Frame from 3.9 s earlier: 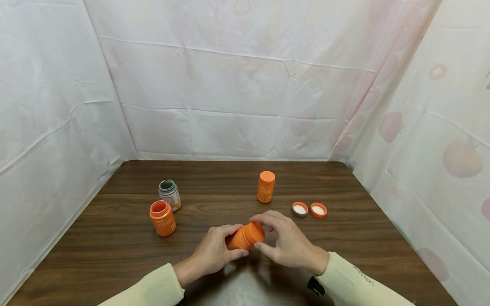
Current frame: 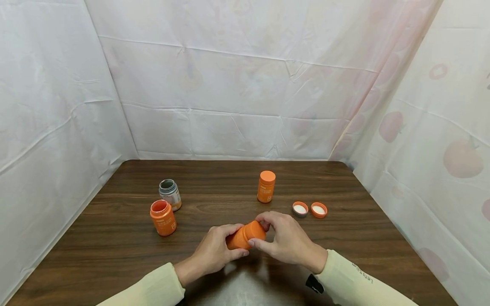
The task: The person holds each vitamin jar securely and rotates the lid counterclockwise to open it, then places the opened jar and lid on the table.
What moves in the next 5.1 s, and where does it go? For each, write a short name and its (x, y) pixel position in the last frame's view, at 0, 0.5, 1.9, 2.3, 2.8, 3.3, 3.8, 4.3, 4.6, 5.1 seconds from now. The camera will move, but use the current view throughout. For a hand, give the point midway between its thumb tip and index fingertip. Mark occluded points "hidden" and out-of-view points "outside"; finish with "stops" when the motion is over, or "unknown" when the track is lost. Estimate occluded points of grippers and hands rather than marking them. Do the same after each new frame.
orange lid with white liner: (256, 230) (256, 232) (261, 232) (264, 232) (267, 231) (270, 231) (277, 231) (284, 229) (289, 227) (298, 225)
right hand: (250, 236) (251, 236) (257, 237) (261, 238) (266, 237) (266, 235) (274, 235) (283, 233) (289, 232) (299, 229)

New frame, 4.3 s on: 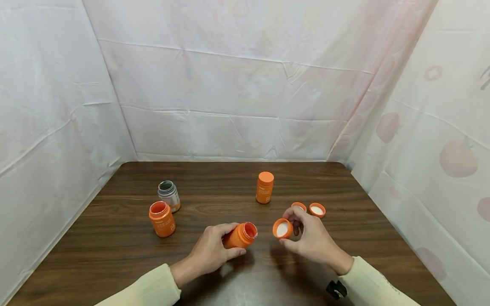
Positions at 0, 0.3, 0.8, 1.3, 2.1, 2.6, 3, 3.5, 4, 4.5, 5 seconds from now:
orange vitamin jar: (240, 237) (239, 237) (238, 237) (236, 236) (231, 231) (227, 229) (225, 227) (223, 225) (222, 222) (220, 216) (216, 212)
orange lid with white liner: (283, 229) (287, 228) (296, 225) (303, 224) (315, 223) (319, 224) (321, 225) stops
left hand: (243, 241) (242, 241) (240, 240) (238, 240) (234, 235) (230, 232) (228, 231) (225, 229) (224, 225) (221, 219) (217, 213)
right hand: (282, 233) (288, 233) (297, 230) (305, 228) (316, 228) (320, 228) (323, 229) (325, 231) (326, 230) (318, 224) (304, 225)

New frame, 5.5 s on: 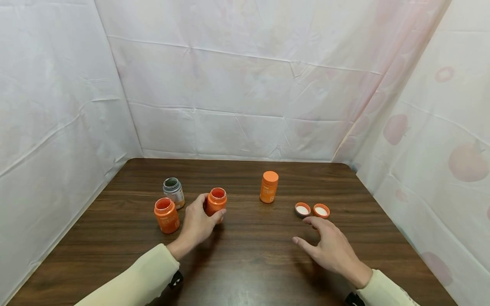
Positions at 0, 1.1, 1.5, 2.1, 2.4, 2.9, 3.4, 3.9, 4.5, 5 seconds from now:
orange vitamin jar: (217, 203) (203, 191) stops
left hand: (216, 205) (201, 191) (199, 191) (200, 192) (200, 187) (207, 181) (220, 183) (235, 192) (247, 202) (252, 198)
right hand: (298, 231) (291, 239) (291, 241) unknown

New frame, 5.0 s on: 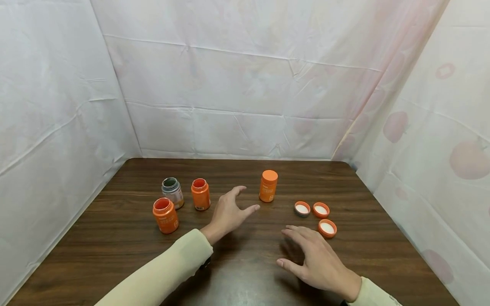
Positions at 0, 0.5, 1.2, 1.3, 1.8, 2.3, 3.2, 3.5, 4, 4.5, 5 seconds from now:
capped orange vitamin jar: (268, 186) (268, 186) (268, 186) (268, 186) (268, 186) (268, 185) (265, 184) (263, 182) (256, 184) (252, 186) (247, 191)
left hand: (252, 197) (255, 193) (260, 187) (261, 186) (265, 183) (268, 182) (266, 179) (265, 178) (258, 179) (253, 182) (248, 186)

